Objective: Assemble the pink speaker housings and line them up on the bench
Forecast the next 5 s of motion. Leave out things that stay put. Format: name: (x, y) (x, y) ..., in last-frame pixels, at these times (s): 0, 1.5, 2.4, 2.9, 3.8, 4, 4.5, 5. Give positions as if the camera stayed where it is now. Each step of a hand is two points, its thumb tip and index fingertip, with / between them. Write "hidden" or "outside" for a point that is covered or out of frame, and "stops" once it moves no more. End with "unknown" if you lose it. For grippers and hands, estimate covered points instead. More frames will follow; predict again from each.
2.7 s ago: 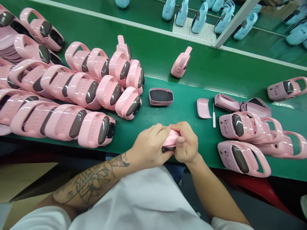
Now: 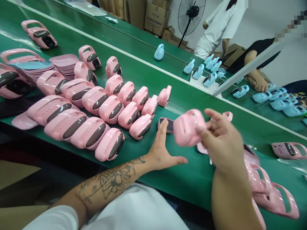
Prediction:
pink speaker housing: (189, 128) (158, 155) (159, 164) (158, 167) (158, 166) (156, 163) stops
pink speaker housing: (165, 96) (165, 96) (165, 96) (165, 96) (165, 96) (165, 96) (195, 111) (165, 109)
left hand: (187, 162)/(168, 122) (150, 141)/(167, 157) (161, 165)/(166, 155) (166, 173)/(168, 154) (167, 171)/(166, 152) (163, 165)/(166, 152) (156, 172)/(165, 150) (154, 172)/(164, 149)
right hand: (195, 131)/(201, 116) (167, 162)/(168, 158) (159, 184)/(170, 153) (158, 185)/(165, 157) (158, 184)/(167, 158) (162, 183)/(168, 149) (196, 105)/(198, 110) (164, 103)/(168, 112)

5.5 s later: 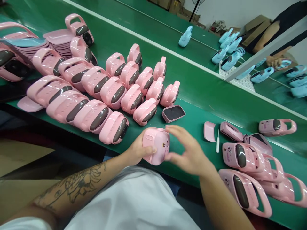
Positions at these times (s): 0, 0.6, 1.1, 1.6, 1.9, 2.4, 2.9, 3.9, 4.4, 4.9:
pink speaker housing: (155, 145) (161, 144) (160, 144) (155, 151) (155, 151) (155, 148) (155, 154) (164, 142) (155, 141) (157, 143)
left hand: (157, 150)/(160, 131) (175, 146)/(168, 132) (173, 143)/(165, 133) (173, 157)/(161, 135) (168, 158)/(160, 135) (164, 168)/(164, 134) (164, 174)/(162, 137) (162, 139)/(165, 131) unknown
right hand: (163, 154)/(166, 126) (158, 168)/(175, 130) (158, 167)/(175, 131) (154, 171)/(172, 147) (151, 172)/(169, 150) (171, 157)/(172, 136) (160, 165)/(168, 147) (179, 161)/(173, 139) (168, 164)/(172, 138) (168, 159)/(174, 136)

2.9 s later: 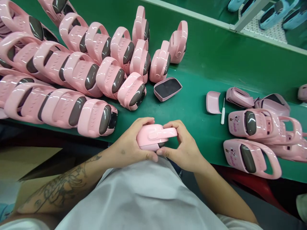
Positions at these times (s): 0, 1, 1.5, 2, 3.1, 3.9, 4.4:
pink speaker housing: (154, 137) (160, 124) (151, 124) (153, 125) (209, 81) (245, 71) (245, 71)
pink speaker housing: (178, 43) (178, 43) (178, 43) (178, 43) (178, 43) (178, 43) (204, 35)
left hand: (160, 159)/(154, 120) (148, 123)/(156, 113) unknown
right hand: (155, 150)/(163, 129) (174, 145)/(167, 120) (161, 149)/(166, 119) (162, 144)/(167, 116) (221, 75)/(247, 57) (234, 41)/(243, 37) (198, 32)/(203, 30)

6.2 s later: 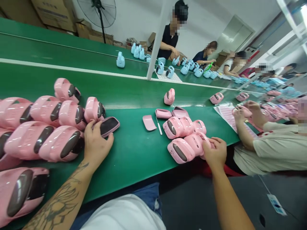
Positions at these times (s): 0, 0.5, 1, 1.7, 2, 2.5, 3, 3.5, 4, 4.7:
pink speaker housing: (67, 91) (67, 91) (67, 91) (67, 91) (67, 91) (67, 91) (95, 91) (31, 151) (86, 186) (82, 182)
pink cover with black lining: (108, 126) (109, 126) (107, 128) (109, 134) (113, 135) (113, 136) (132, 121) (132, 120) (125, 150) (96, 176)
left hand: (113, 132)/(104, 120) (112, 133)/(104, 121) (107, 135)/(99, 122) (108, 141)/(103, 126) (111, 143)/(110, 126) (96, 161)/(96, 123) (101, 94)/(92, 92) (21, 91)/(67, 116) (91, 188)/(106, 162) (91, 177)/(102, 162)
right hand: (205, 142)/(206, 141) (212, 141)/(213, 137) (211, 139)/(210, 131) (113, 125)/(115, 125) (126, 124)/(127, 122) (131, 123)/(104, 130) (145, 115)/(126, 116) (161, 119)/(134, 106) (148, 142)/(129, 134) (95, 216)/(101, 159)

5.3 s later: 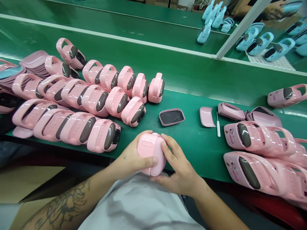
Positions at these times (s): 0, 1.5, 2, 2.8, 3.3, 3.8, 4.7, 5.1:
pink speaker housing: (150, 153) (148, 156) (146, 157) (152, 149) (156, 158) (154, 156) (157, 137) (184, 116)
pink cover with black lining: (159, 157) (156, 162) (154, 165) (148, 159) (151, 170) (150, 167) (155, 150) (163, 135)
left hand: (159, 159)/(154, 133) (159, 155)/(150, 136) (153, 162)/(148, 138) (159, 165)/(150, 135) (158, 177)/(157, 143) (156, 169)/(154, 142) unknown
right hand: (151, 179)/(162, 142) (144, 185)/(157, 143) (143, 190)/(153, 151) (157, 164)/(167, 135) (153, 171)/(158, 143) (154, 168)/(160, 142) (157, 154)/(164, 127) (171, 119)/(175, 94)

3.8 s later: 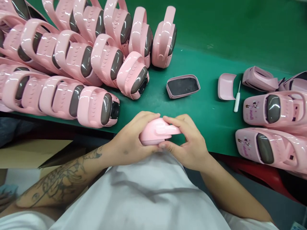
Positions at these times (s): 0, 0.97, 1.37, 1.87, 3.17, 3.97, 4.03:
pink speaker housing: (158, 132) (164, 111) (228, 68) (207, 57) (283, 2) stops
pink cover with black lining: (153, 142) (160, 126) (172, 108) (189, 82) (268, 14) stops
pink cover with black lining: (183, 86) (183, 86) hidden hidden (182, 82) (235, 50) (237, 48)
right hand: (160, 145)/(167, 115) (165, 130)/(175, 96) (209, 65)/(210, 21) (203, 67)/(252, 22) (197, 65)/(192, 70) (291, 30)/(223, 32) (293, 31)/(226, 31)

